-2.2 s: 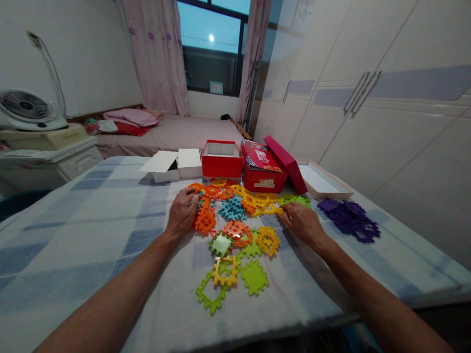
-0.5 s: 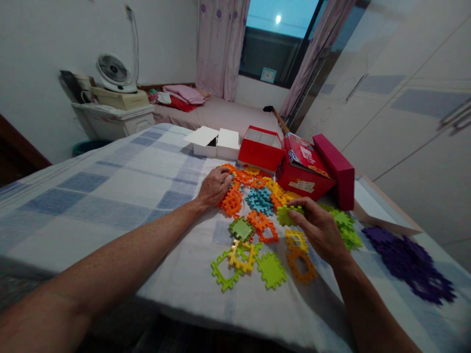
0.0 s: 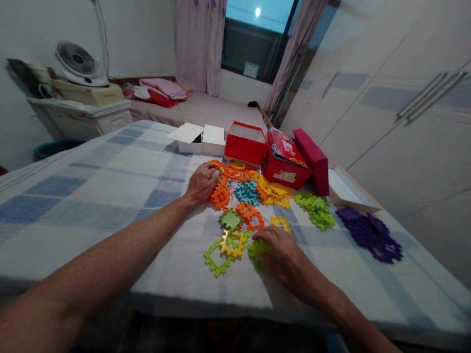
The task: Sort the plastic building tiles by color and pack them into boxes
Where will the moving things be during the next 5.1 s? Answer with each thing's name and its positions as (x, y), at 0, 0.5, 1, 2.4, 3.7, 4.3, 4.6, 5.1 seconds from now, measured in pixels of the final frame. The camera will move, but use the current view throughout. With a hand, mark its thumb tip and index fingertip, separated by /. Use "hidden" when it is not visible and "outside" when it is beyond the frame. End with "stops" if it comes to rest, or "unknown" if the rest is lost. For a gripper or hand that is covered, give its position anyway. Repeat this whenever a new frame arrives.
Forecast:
solid green square tile: (264, 249) (283, 244) (266, 260) hidden hidden hidden hidden hidden
solid green square tile: (258, 256) (258, 256) (262, 265) (310, 221) stops
green square frame tile: (219, 258) (219, 258) (219, 258) (219, 258) (211, 257) (231, 247) (235, 261) (230, 225)
green cutout tile: (238, 241) (238, 241) (238, 241) hidden hidden (234, 243) (232, 246) (229, 221)
right hand: (265, 256)/(253, 243) (279, 252)/(270, 238) (270, 271)/(262, 258) (232, 219)/(223, 217) (217, 268)/(213, 243) (238, 253)/(239, 241) (236, 254)/(235, 238) (236, 226)/(233, 223)

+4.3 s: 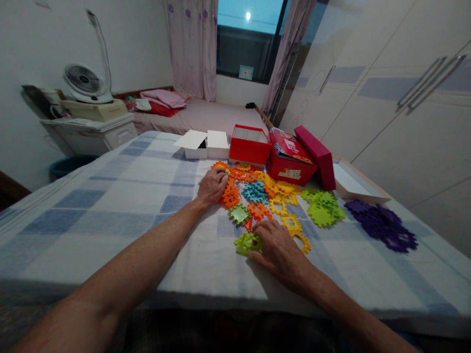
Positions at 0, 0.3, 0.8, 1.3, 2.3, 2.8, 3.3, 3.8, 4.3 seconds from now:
green square frame tile: (247, 244) (251, 258) (244, 224) (259, 209) hidden hidden hidden hidden hidden
green cutout tile: (249, 241) (247, 244) (242, 220) (258, 204) hidden hidden hidden hidden hidden
glossy green tile: (238, 215) (238, 215) (239, 213) (255, 197) hidden hidden hidden hidden hidden
stack of solid yellow tiles: hidden hidden hidden hidden (293, 187) (294, 180) (285, 187) (299, 177) (282, 183)
right hand: (253, 250)/(253, 239) (251, 252)/(248, 236) (249, 224)/(246, 222) (267, 210)/(259, 203) (284, 187)/(294, 191) (287, 184)/(287, 180) (282, 193)/(283, 189) (290, 185)/(287, 174) (273, 187)/(275, 185)

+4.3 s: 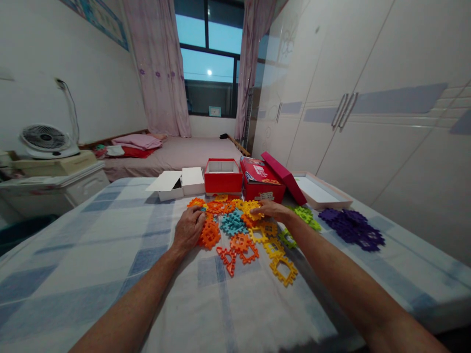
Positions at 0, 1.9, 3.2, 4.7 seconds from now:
stack of solid yellow tiles: (253, 212) (416, 251) (418, 255) (418, 255)
right hand: (250, 214)/(253, 212) (416, 246)/(436, 244) (268, 232)/(269, 226) (262, 220)/(256, 208)

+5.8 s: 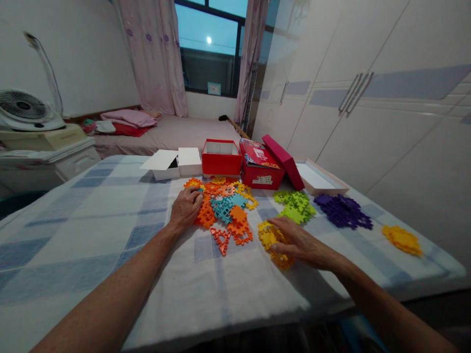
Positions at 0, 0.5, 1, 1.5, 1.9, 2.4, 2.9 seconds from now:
yellow tile with round hole: (282, 257) (282, 257) (282, 257) (282, 257) (282, 257) (282, 257) (299, 261)
bunch of yellow cutout tiles: (271, 235) (271, 241) (274, 242) (392, 235) (385, 236) (389, 247) (389, 247)
right hand: (273, 247)/(267, 222) (275, 265)/(263, 226) (273, 251)/(268, 227) (379, 236)/(396, 228) (369, 233)/(394, 226) (344, 247)/(340, 233) (301, 277)/(289, 260)

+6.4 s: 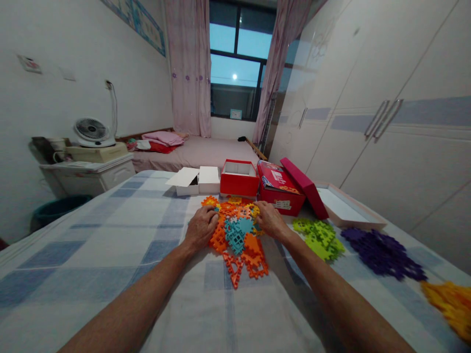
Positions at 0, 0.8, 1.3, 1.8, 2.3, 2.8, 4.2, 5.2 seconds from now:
yellow frame tile: (255, 211) (258, 214) (268, 213) (275, 234) (282, 229) (272, 241) hidden hidden
yellow ring tile: (260, 229) (268, 242) (268, 242) (268, 242) (268, 242) (270, 248) hidden hidden
left hand: (216, 215)/(220, 218) (216, 215)/(221, 219) (216, 215)/(221, 220) (216, 215)/(220, 220) (216, 215)/(220, 220) (216, 215)/(219, 218) (216, 214)/(219, 218) (210, 211)/(212, 210)
right hand: (256, 217)/(250, 206) (264, 221)/(261, 210) (271, 211)/(269, 209) (274, 236)/(273, 225) (277, 230)/(279, 222) (271, 246)/(268, 233) (410, 237)/(409, 233) (235, 206)/(235, 206)

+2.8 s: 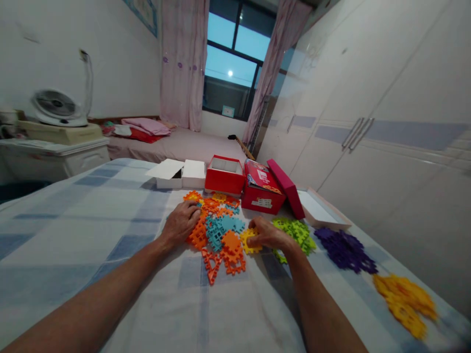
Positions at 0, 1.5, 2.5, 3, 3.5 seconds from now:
small bunch of yellow tiles: (219, 197) (219, 197) (214, 200) (204, 196) (194, 202)
teal window tile: hidden hidden (195, 217) (194, 221) (189, 235)
left hand: (198, 210)/(201, 213) (198, 209)/(201, 213) (191, 206)/(194, 205) (188, 207)/(184, 211) (177, 205)/(177, 211)
right hand: (250, 243)/(248, 230) (367, 237)/(367, 233) (218, 203)/(218, 203) (203, 193)/(205, 193) (200, 209)/(205, 204)

